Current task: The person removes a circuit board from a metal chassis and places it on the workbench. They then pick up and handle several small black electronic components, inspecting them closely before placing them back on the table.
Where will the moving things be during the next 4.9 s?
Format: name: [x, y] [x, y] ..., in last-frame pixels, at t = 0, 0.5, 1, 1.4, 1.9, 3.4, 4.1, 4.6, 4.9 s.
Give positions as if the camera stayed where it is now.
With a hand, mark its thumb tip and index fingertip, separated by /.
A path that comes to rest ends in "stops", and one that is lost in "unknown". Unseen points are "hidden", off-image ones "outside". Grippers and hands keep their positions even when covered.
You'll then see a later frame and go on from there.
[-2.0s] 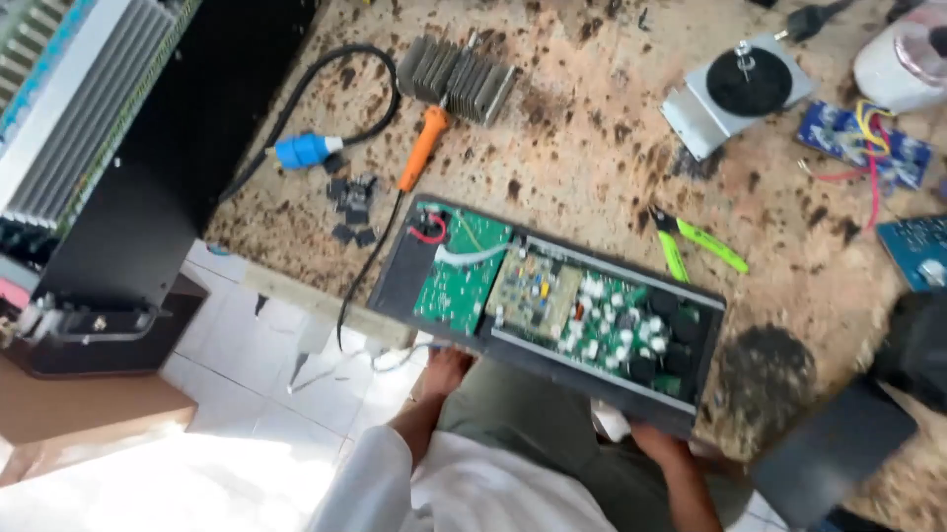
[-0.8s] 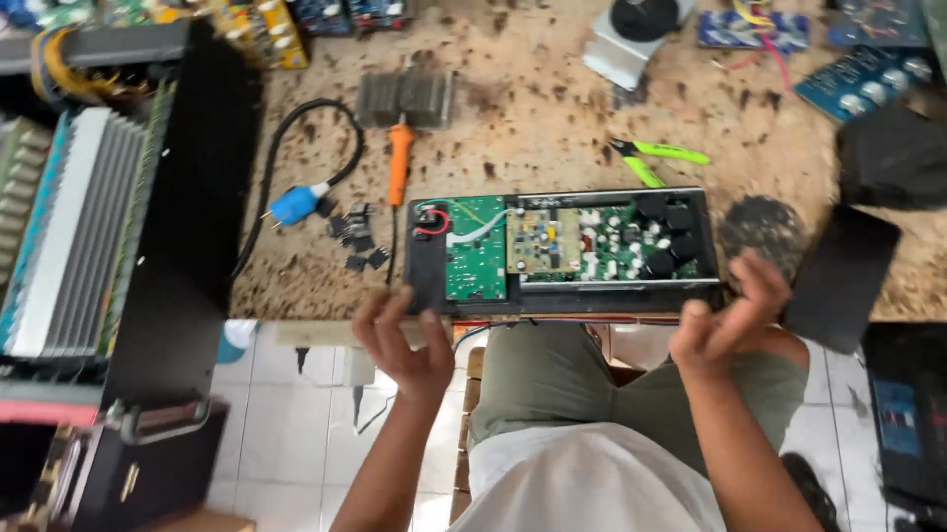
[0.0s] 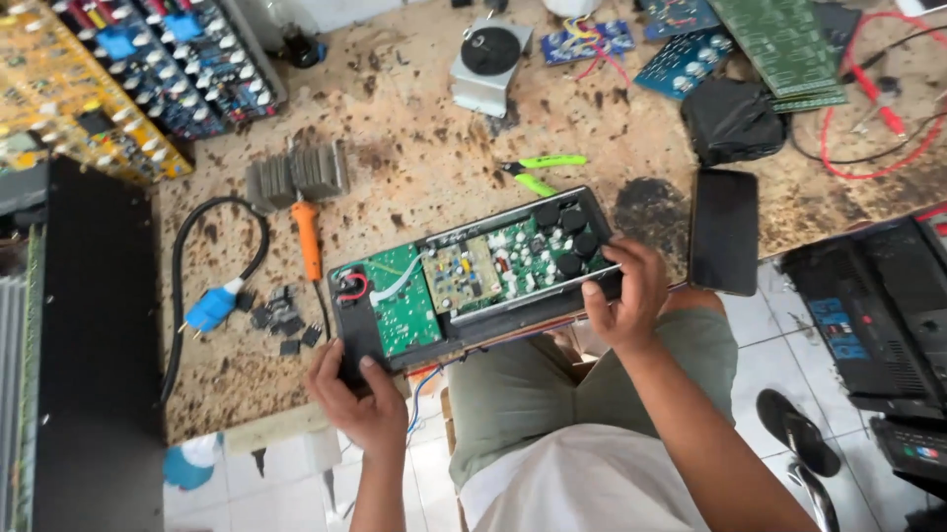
left hand: [363, 358]/[338, 344] [364, 357]/[347, 344] [363, 358]/[355, 342] [363, 358]/[359, 342] [361, 361]/[361, 344] [361, 366]/[369, 351] stops
right hand: [585, 289]/[605, 252] [592, 294]/[607, 260] [591, 297]/[606, 264] [593, 299]/[607, 265] stops

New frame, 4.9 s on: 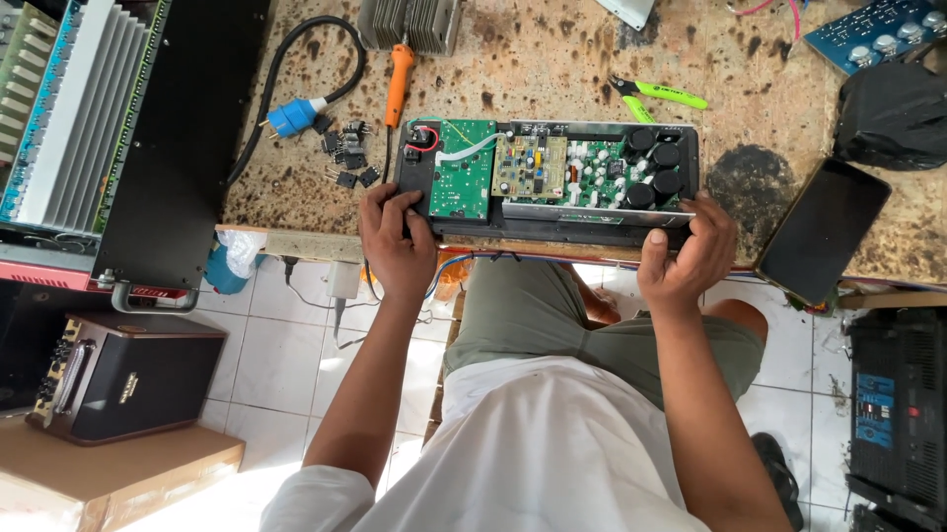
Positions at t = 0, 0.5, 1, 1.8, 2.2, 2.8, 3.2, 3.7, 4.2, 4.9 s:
left hand: [406, 211]/[419, 199] [406, 211]/[420, 200] [400, 209]/[412, 194] [523, 173]/[531, 154] [525, 170]/[534, 154] [524, 172]/[536, 161] [522, 170]/[535, 161] [522, 170]/[532, 162] stops

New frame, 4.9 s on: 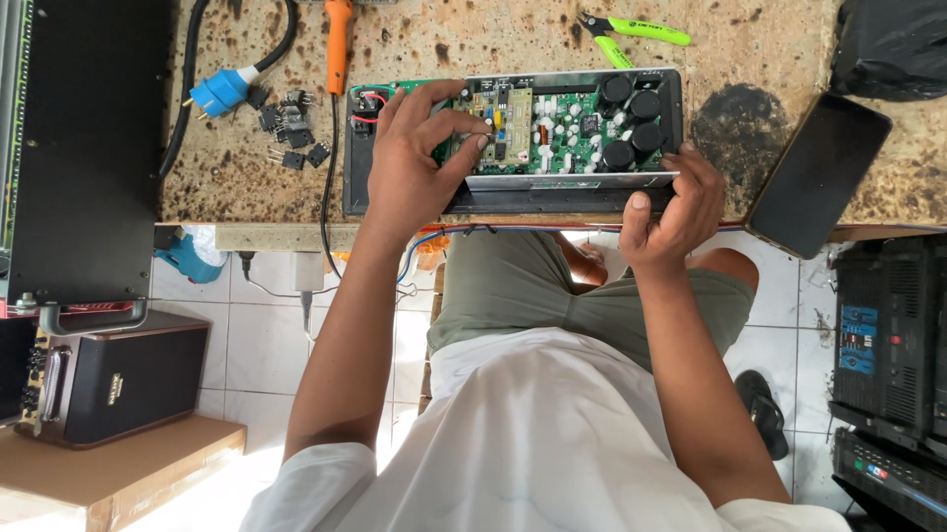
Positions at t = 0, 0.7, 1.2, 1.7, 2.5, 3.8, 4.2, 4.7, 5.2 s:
small tan circuit board: [497, 126] [479, 113] [461, 106] [459, 107] [430, 99] [542, 27] stops
left hand: [479, 137]/[484, 128] [453, 119]/[459, 118] [434, 114]/[443, 107] [431, 114]/[439, 106] [390, 96]/[403, 98] [518, 6]/[519, 0] [465, 118]/[471, 76] [455, 115]/[470, 83] [451, 106]/[467, 79]

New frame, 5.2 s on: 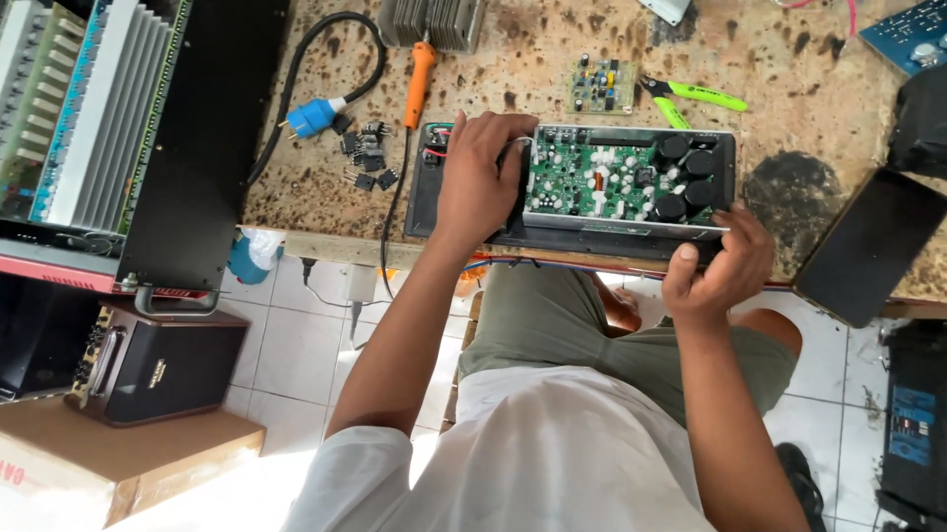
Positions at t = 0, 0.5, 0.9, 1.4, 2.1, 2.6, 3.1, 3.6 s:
large green circuit board with black capacitors: [621, 177] [621, 177] [621, 177] [621, 177] [621, 177] [620, 177] [626, 173] [664, 150]
left hand: [517, 146]/[536, 125] [504, 132]/[526, 108] [493, 138]/[519, 120] [509, 142]/[529, 124] [531, 225]/[525, 196] [533, 219]/[529, 202] [535, 219]/[535, 193] [536, 192]/[552, 151]
right hand: [689, 252]/[716, 218] [690, 251]/[714, 219] [692, 251]/[714, 218] [689, 249]/[713, 219] [699, 212]/[715, 149] [699, 211]/[697, 148] [711, 206]/[699, 145] [773, 175]/[775, 95]

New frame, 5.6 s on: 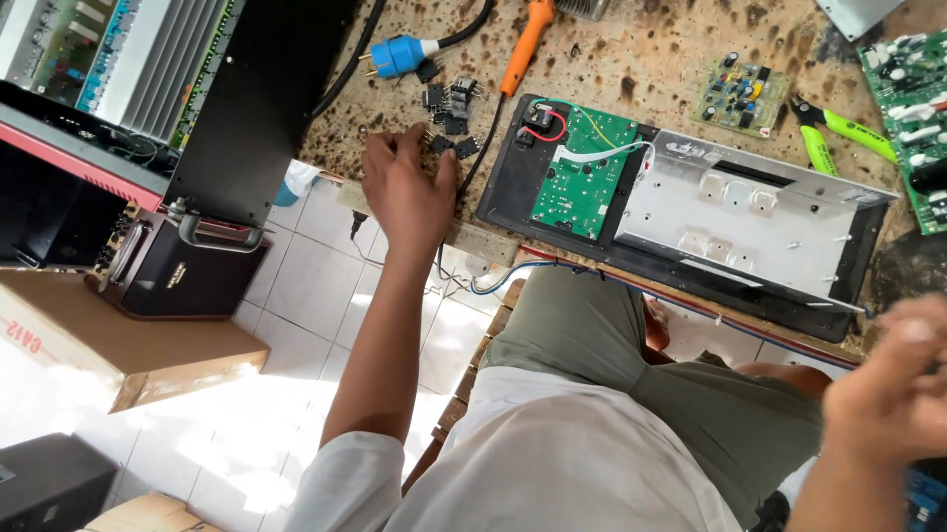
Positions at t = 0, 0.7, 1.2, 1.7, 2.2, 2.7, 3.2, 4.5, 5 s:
black three-legged power transistor: [440, 145] [397, 173] hidden hidden hidden hidden [699, 428] [708, 448] [667, 407]
black three-legged power transistor: [466, 148] [466, 148] [465, 146] [557, 247] [693, 396] [731, 416] [764, 433] [746, 447] [705, 408]
left hand: [448, 156]/[419, 128] [406, 179]/[380, 147] [466, 151]/[464, 132] [448, 147]/[440, 141] [689, 402]/[688, 391] [729, 434]/[736, 400] [694, 441]/[749, 376] [685, 443]/[726, 380] [643, 403]/[679, 345]

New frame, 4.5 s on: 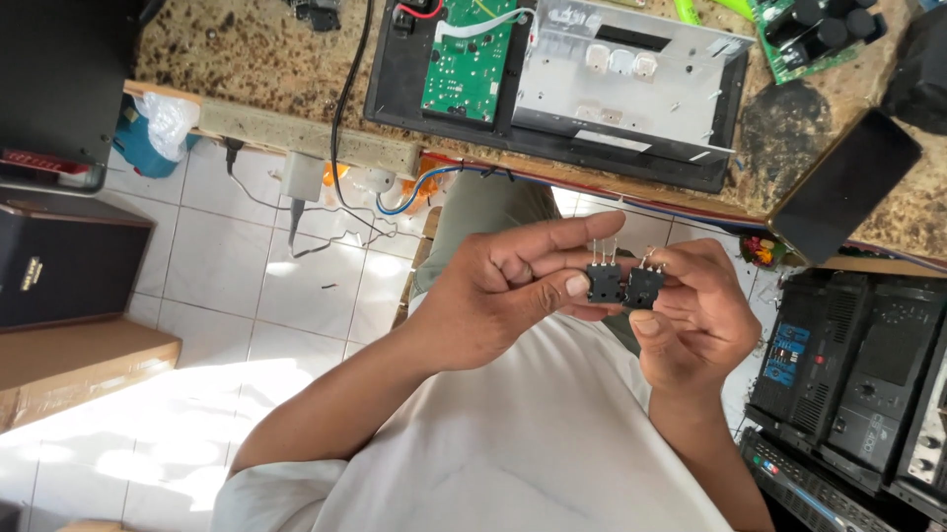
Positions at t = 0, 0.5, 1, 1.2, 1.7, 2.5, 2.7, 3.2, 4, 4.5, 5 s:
black three-legged power transistor: [604, 282] [565, 255] [562, 255] [565, 256] [564, 264] [541, 261] [545, 258] [553, 295] [562, 330] [569, 311] [573, 297]
black three-legged power transistor: [642, 288] [603, 261] [591, 259] [592, 262] [598, 265] [582, 250] [583, 247] [589, 291] [584, 319] [588, 329] [591, 298]
left hand: [582, 280]/[615, 217] [541, 253]/[570, 195] [542, 258]/[561, 195] [547, 258]/[569, 197] [543, 268]/[564, 202] [524, 268]/[542, 192] [526, 268]/[542, 199] [533, 296]/[531, 224] [550, 330]/[553, 335] [554, 318]/[559, 319] [562, 335]/[573, 319]
right hand: [641, 313]/[666, 255] [603, 283]/[622, 222] [597, 277]/[612, 224] [597, 281]/[613, 228] [603, 287]/[613, 226] [573, 277]/[598, 203] [571, 272]/[598, 201] [585, 291]/[597, 262] [595, 348]/[607, 341] [602, 350]/[609, 327] [587, 321]/[593, 320]

